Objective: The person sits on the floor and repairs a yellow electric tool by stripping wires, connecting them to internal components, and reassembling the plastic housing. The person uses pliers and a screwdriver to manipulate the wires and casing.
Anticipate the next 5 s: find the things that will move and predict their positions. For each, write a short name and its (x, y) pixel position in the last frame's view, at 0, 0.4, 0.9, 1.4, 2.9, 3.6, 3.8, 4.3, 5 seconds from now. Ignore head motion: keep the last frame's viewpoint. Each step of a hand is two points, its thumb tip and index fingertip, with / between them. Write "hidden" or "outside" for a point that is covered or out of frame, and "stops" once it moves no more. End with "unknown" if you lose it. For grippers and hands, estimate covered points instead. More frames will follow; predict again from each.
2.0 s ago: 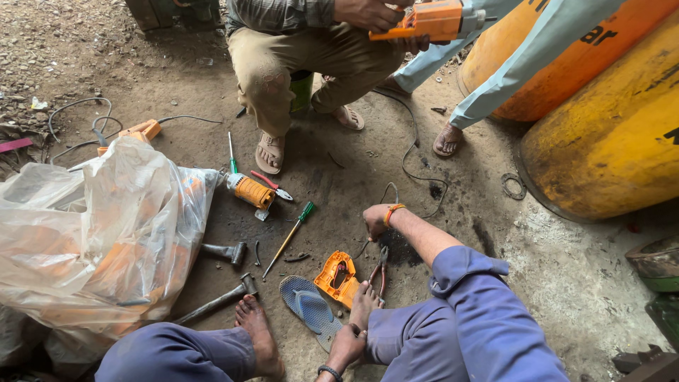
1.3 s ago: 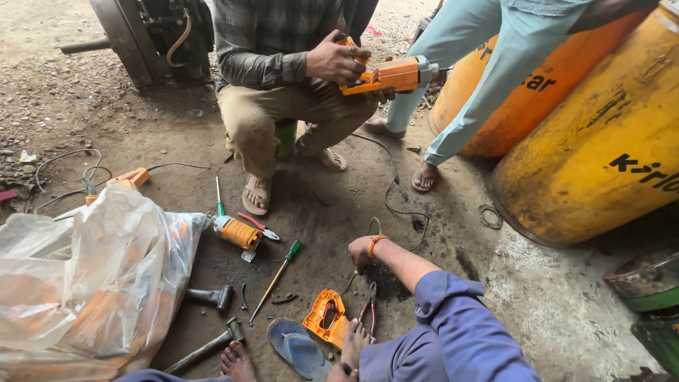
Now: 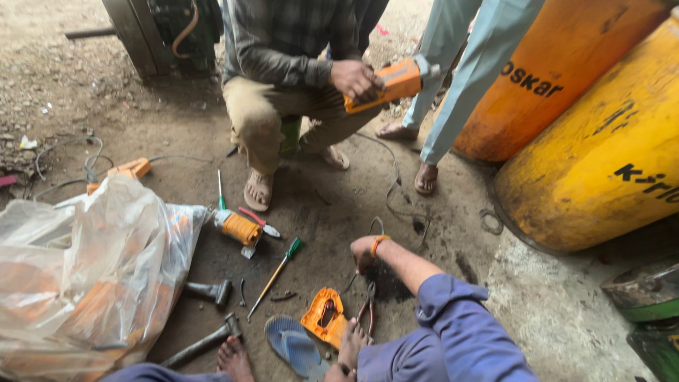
left hand: (363, 351)/(356, 353) (360, 291)/(375, 294) (365, 364)/(354, 365) (369, 336)/(364, 341) (354, 299)/(364, 308) (356, 354)/(347, 355) (360, 347)/(352, 348) (358, 362)/(350, 364) (356, 367)/(350, 372)

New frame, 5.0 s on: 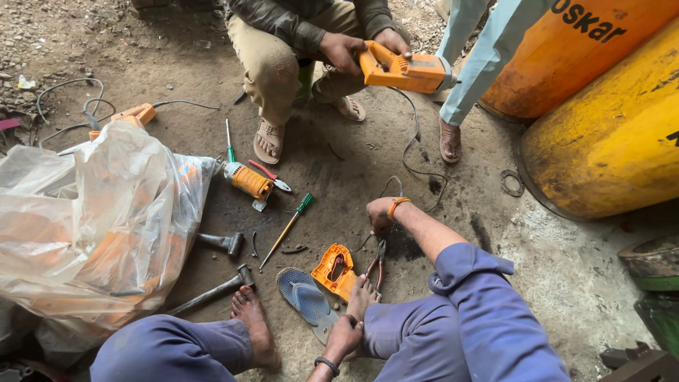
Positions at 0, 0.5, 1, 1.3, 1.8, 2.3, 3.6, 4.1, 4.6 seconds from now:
dark power cable: (440, 198) (442, 196) (433, 194) (428, 193) (429, 191) (429, 190) (423, 184) (424, 187) (409, 185)
left hand: (364, 320)/(358, 323) (364, 314)/(358, 316) (365, 295)/(359, 295) (364, 326)/(358, 330) (366, 332)/(362, 336) (366, 332)/(362, 335) (358, 257)/(354, 257) (355, 276)/(348, 265) (352, 278)/(343, 259)
right hand: (372, 238)/(379, 228) (372, 240)/(379, 230) (369, 237)/(376, 226) (373, 238)/(383, 230) (377, 238)/(382, 231) (377, 242)/(381, 237) (358, 228)/(367, 235) (369, 230)/(379, 235) (375, 229)/(382, 224)

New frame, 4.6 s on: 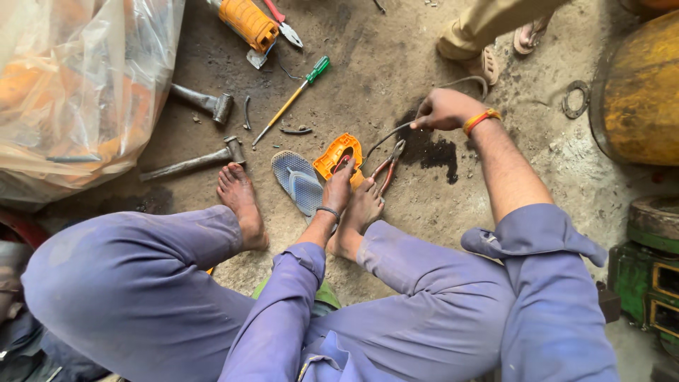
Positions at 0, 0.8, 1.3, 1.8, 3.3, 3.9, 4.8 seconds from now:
dark power cable: (475, 79) (399, 108) (499, 49) (500, 65) (514, 44) (513, 46) (526, 51)
left hand: (361, 176)/(356, 151) (332, 268)/(330, 258) (346, 259)/(344, 248) stops
right hand: (408, 128)/(417, 123) (417, 106)/(417, 99) (419, 103)/(419, 97) (415, 102)/(416, 97) stops

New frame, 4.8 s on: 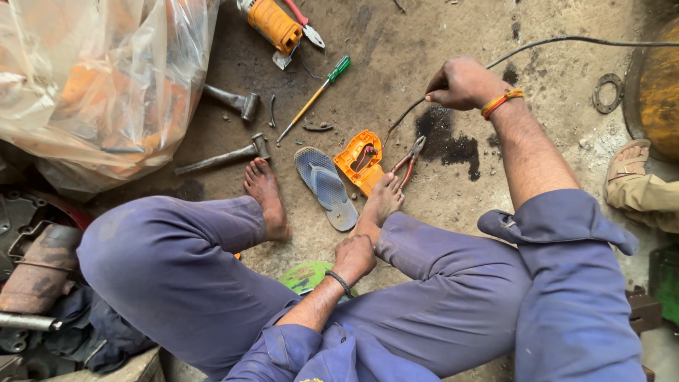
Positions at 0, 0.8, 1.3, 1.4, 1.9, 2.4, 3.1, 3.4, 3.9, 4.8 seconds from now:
dark power cable: (546, 41) (543, 42) (536, 40) (537, 41) (546, 39) (521, 87) (465, 144) (460, 153) (485, 104) (471, 150)
left hand: (368, 252)/(364, 246) (370, 261)/(364, 259) (370, 260)/(362, 261) (369, 260)/(363, 261) (369, 258)/(364, 260) (367, 257)/(365, 257) (359, 248)/(354, 245) (359, 220)/(352, 221) (374, 188)/(377, 196) (375, 206)/(380, 209)
right hand: (431, 99)/(431, 93) (430, 96)/(430, 92) (424, 96)/(425, 90) (425, 97)/(426, 90) (423, 97)/(423, 93) (421, 100)/(421, 94) (419, 102)/(418, 95) (421, 109)/(421, 104) (434, 168)/(434, 165) (373, 173)/(368, 178)

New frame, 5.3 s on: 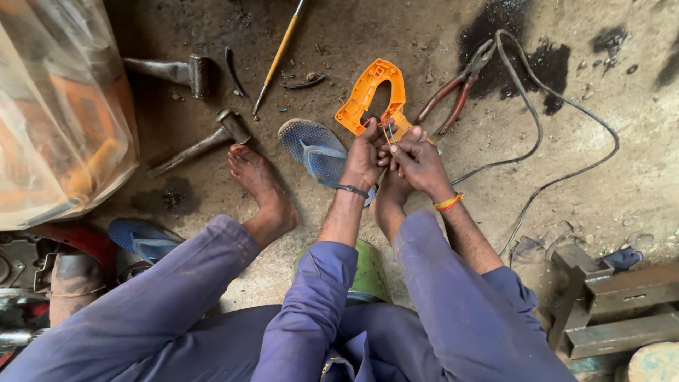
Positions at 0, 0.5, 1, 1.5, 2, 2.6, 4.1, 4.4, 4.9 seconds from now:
dark power cable: (538, 127) (533, 133) (529, 152) (529, 152) (529, 152) (529, 152) (529, 152) (529, 152) hidden
orange handle housing half with switch: (375, 99) (375, 99) (375, 99) (375, 99) (376, 102) (378, 92) (339, 210) stops
left hand: (372, 117)/(392, 122) (377, 113)/(382, 115) (372, 97)/(380, 100) (353, 131)/(351, 128) (362, 113)/(357, 105) (357, 100)/(357, 93) outside outside (220, 176)/(231, 159)
right hand: (393, 149)/(386, 153) (393, 143)/(395, 162) (412, 174)/(410, 193) (461, 169)/(477, 141) (386, 143)/(390, 119) (374, 136)/(382, 112) (302, 197)/(295, 160) (315, 73)/outside (406, 288)/(397, 269)

